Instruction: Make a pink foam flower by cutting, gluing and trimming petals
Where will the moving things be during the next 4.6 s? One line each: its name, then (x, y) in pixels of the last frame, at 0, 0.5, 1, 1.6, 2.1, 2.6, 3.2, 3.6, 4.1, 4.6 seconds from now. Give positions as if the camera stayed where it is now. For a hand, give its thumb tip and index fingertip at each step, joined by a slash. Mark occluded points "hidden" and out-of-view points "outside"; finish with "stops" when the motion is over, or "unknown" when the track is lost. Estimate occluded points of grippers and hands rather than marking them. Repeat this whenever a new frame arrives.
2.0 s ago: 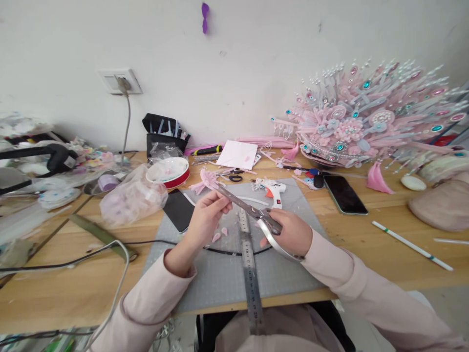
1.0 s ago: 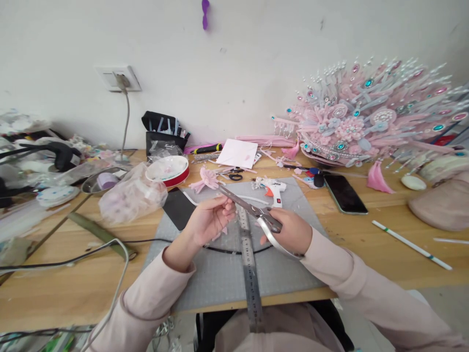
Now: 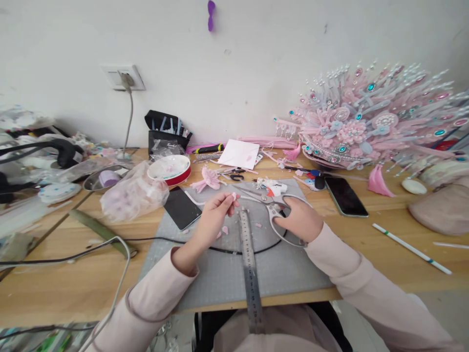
large white-handled scissors: (271, 202) (262, 210) stops
small pink petal: (234, 197) (256, 217) (260, 225) (260, 229) (257, 229) (257, 226) (270, 214) (272, 227) (265, 233) (258, 225)
left hand: (238, 196)/(240, 202) (258, 217)/(254, 230) (260, 225)/(256, 237) (262, 222)/(256, 234) (256, 233)/(261, 233) (251, 221)/(253, 228) (223, 189)/(226, 191) (211, 182)/(202, 167) (214, 186)/(212, 186) (204, 178)/(194, 171)
right hand: (273, 216)/(278, 209) (261, 225)/(259, 214) (262, 230)/(264, 233) (260, 229)/(260, 236) (259, 229)/(260, 237) (260, 228)/(261, 236) (270, 218)/(273, 225) (274, 231)/(282, 232) (270, 240)/(277, 240) (259, 229)/(259, 229)

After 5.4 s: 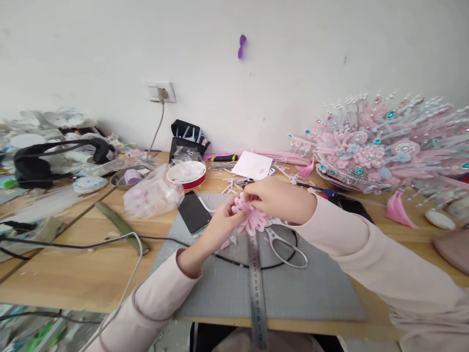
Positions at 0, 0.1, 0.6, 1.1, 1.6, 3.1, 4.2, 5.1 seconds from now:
white hot glue gun: (287, 205) (287, 205) (287, 205) (287, 205) (287, 205) (287, 205) (284, 201) (312, 191)
pink layered flower: (250, 214) (250, 216) (247, 211) (245, 212) (246, 204) (240, 194) (229, 191) (231, 192)
left hand: (252, 211)/(251, 202) (253, 211)/(251, 204) (250, 208)/(247, 202) (249, 208)/(248, 201) (249, 209)/(245, 195) (251, 216)/(235, 186) (236, 203)/(222, 186) (233, 199)/(226, 188)
right hand: (252, 201)/(247, 207) (248, 202)/(245, 208) (250, 195)/(244, 198) (249, 202)/(244, 204) (269, 186)/(271, 186) (245, 203)/(245, 199) (278, 208)/(291, 219) unknown

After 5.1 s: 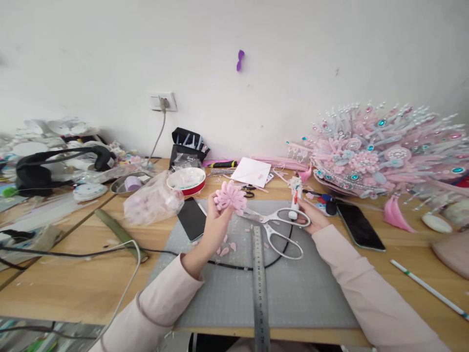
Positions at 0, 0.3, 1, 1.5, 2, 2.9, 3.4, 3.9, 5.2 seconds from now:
white hot glue gun: (309, 196) (319, 192) (321, 192) (337, 197) (291, 221) (287, 225) stops
pink layered flower: (230, 198) (230, 197) (273, 220) (270, 205) (251, 206) stops
left hand: (233, 204)/(226, 194) (232, 205)/(226, 196) (296, 268)/(283, 216) (281, 223)/(267, 198) (250, 209)/(251, 202) (253, 210)/(255, 208) (252, 211)/(255, 209) (250, 208)/(253, 204) (253, 210)/(255, 208)

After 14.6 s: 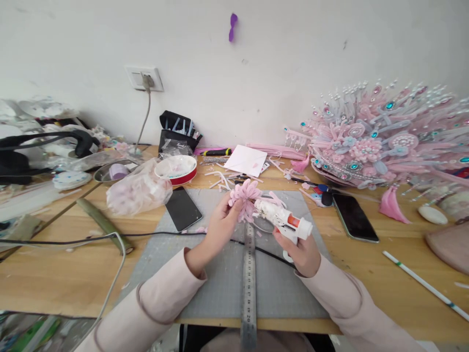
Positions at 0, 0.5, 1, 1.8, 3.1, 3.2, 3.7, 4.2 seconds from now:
white hot glue gun: (284, 218) (286, 220) (285, 220) (286, 220) (296, 208) stops
pink layered flower: (245, 197) (246, 197) (246, 197) (246, 197) (210, 188) (211, 192) (205, 189) (208, 192)
left hand: (242, 200)/(246, 198) (242, 200)/(246, 197) (244, 201)/(248, 195) (244, 202)/(247, 199) (207, 187)/(214, 185) (201, 186)/(210, 187) (194, 185)/(206, 187) (201, 187)/(209, 188)

